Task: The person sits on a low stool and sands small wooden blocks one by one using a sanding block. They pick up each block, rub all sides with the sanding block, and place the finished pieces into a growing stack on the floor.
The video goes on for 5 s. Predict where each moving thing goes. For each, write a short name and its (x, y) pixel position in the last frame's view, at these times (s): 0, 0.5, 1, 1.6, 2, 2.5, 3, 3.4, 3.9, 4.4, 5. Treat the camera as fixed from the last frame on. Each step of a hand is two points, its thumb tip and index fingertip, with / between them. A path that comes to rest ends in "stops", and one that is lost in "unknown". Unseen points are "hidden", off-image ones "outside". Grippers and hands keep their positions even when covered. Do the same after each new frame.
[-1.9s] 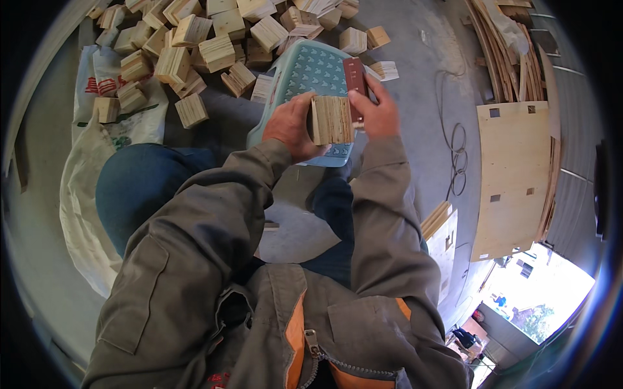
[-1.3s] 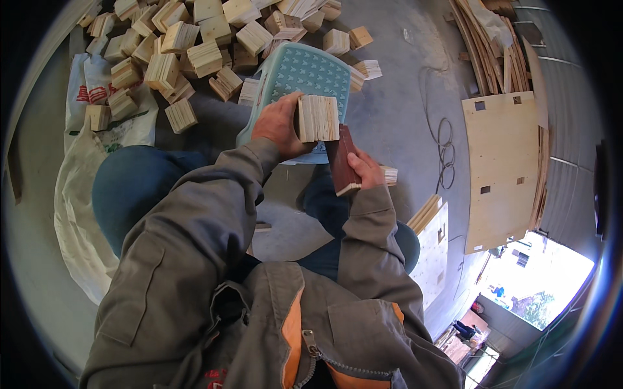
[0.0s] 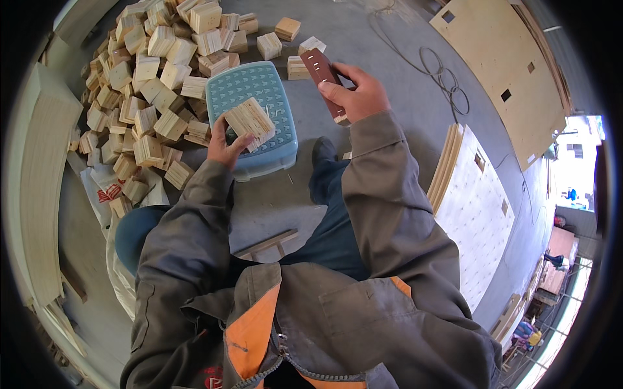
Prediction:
layered wooden block: (250, 124) (266, 132) (261, 119) (248, 114) (254, 122) (256, 125) stops
reddish-brown sanding block: (325, 84) (328, 85) (330, 88) (331, 96) (318, 96) (275, 120) (259, 95) (269, 104) (279, 115) (263, 98) (269, 111)
left hand: (251, 138)/(232, 111) (263, 148)/(245, 117) (264, 144)/(235, 97) (259, 136)/(220, 100) (262, 146)/(236, 110) (271, 146)/(235, 112) stops
right hand: (321, 85)/(330, 68) (324, 89)/(333, 68) (325, 94)/(335, 71) (325, 105)/(337, 78) (314, 106)/(325, 76) (276, 145)/(274, 112) (255, 112)/(253, 86) (264, 125)/(265, 95) (275, 138)/(273, 108) (258, 119)/(258, 89) (267, 132)/(265, 101)

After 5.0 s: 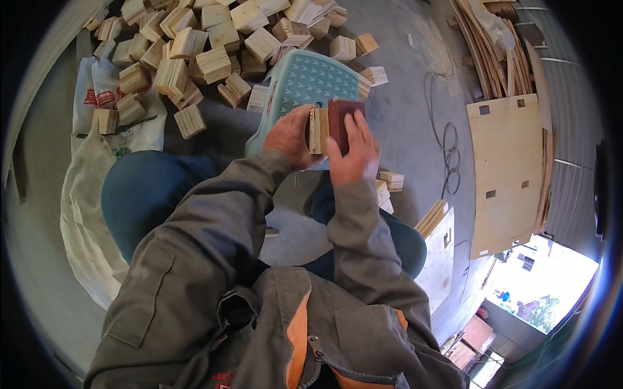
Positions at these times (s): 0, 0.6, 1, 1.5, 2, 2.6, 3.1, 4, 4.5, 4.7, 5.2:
reddish-brown sanding block: (346, 126) (344, 133) (338, 148) (337, 103) (331, 162) (332, 95) (334, 172) (338, 167) (336, 110) (334, 86) (340, 165)
right hand: (330, 143)/(349, 116) (326, 152)/(345, 124) (321, 167)/(339, 139) (321, 122)/(337, 95) (318, 182)/(330, 153) (314, 114)/(331, 86) (316, 194)/(332, 165) (319, 188)/(336, 158) (320, 128)/(336, 100) (321, 102)/(336, 77) (321, 185)/(340, 157)

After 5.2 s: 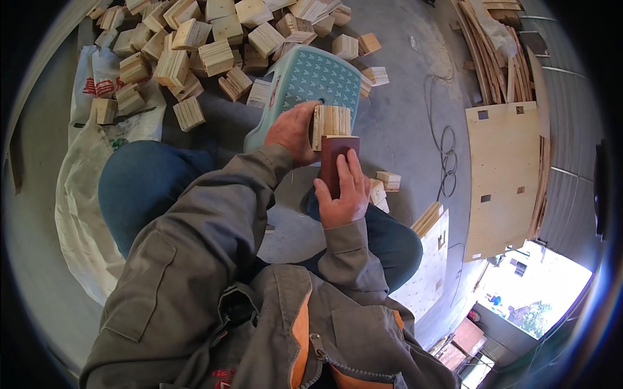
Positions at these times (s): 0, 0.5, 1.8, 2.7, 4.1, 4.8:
reddish-brown sanding block: (340, 163) (342, 113) (358, 99) (355, 123) (354, 97) (354, 131)
right hand: (319, 183)/(340, 155) (327, 129)/(343, 103) (344, 112)/(361, 90) (338, 139)/(357, 112) (337, 112)/(356, 89) (338, 146)/(357, 121)

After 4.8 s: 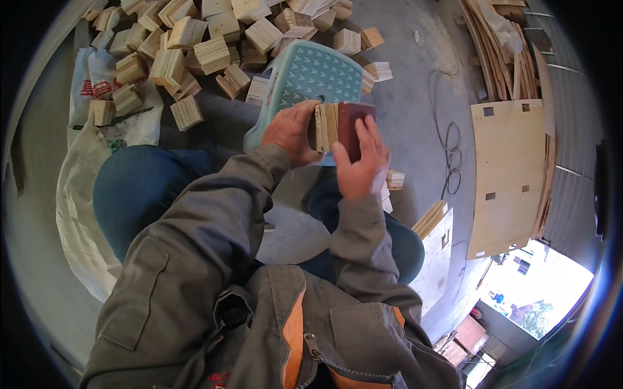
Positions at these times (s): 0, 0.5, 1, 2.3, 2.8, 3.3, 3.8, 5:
reddish-brown sanding block: (355, 130) (387, 118) (415, 141) (416, 138) (414, 138) (415, 139) (413, 140) (415, 145)
left hand: (321, 147)/(318, 102) (321, 147)/(320, 104) (303, 152)/(310, 98) (304, 84)/(298, 90) (269, 42)/(262, 40) (268, 43)/(264, 44) (316, 123)/(308, 84) (305, 139)/(330, 117)
right hand: (339, 147)/(358, 120) (378, 123)/(395, 104) (406, 143)/(423, 128) (408, 145)/(426, 127) (407, 147)/(423, 128) (406, 148)/(423, 130) (405, 149)/(423, 130) (405, 156)/(424, 135)

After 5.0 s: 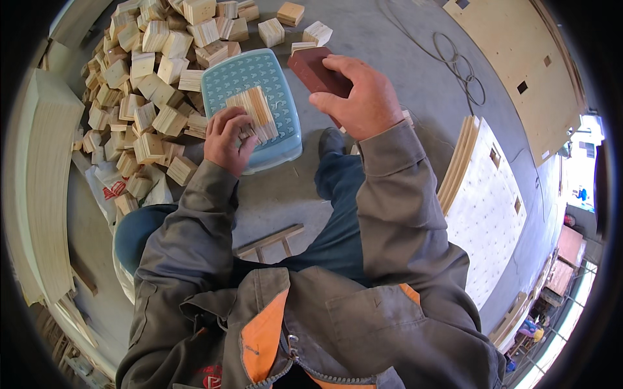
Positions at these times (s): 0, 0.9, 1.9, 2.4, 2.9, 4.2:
layered wooden block: (252, 115) (251, 119) (243, 125) (251, 118) (248, 121) (245, 116)
reddish-brown sanding block: (320, 79) (326, 97) (242, 83) (275, 145) (263, 74) (273, 131)
left hand: (250, 141)/(247, 112) (261, 144)/(230, 104) (267, 137)/(235, 105) (273, 135)/(239, 106) (267, 138)/(233, 107) (267, 136)/(236, 107)
right hand: (315, 98)/(328, 62) (320, 112)/(331, 80) (238, 104)/(239, 76) (273, 171)/(266, 141) (260, 96)/(260, 67) (270, 156)/(267, 125)

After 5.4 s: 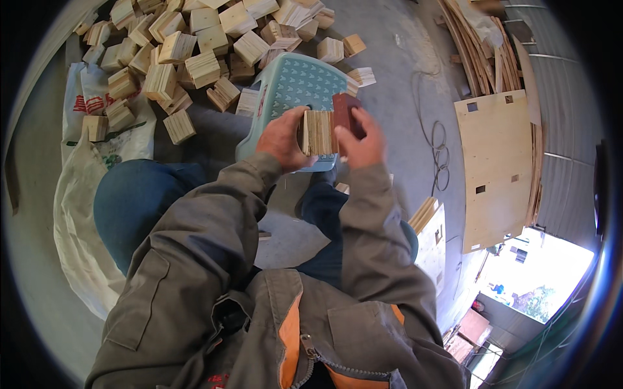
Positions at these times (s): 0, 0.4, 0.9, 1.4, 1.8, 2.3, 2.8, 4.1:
layered wooden block: (320, 132) (318, 133) (317, 134) (318, 133) (318, 132) (309, 115) (311, 132) (326, 139)
reddish-brown sanding block: (347, 121) (350, 122) (335, 121) (342, 107) (376, 139) (400, 153) (402, 155) (402, 161)
left hand: (313, 153)/(306, 108) (312, 155)/(305, 109) (313, 156)/(306, 110) (312, 155)/(305, 109) (310, 157)/(304, 108) (294, 135)/(305, 93) (295, 156)/(305, 132) (325, 154)/(331, 140)
right hand: (337, 130)/(352, 110) (350, 123)/(356, 108) (333, 134)/(339, 108) (335, 115)/(345, 94) (367, 151)/(381, 130) (393, 161)/(408, 144) (397, 164)/(410, 146) (395, 172)/(410, 152)

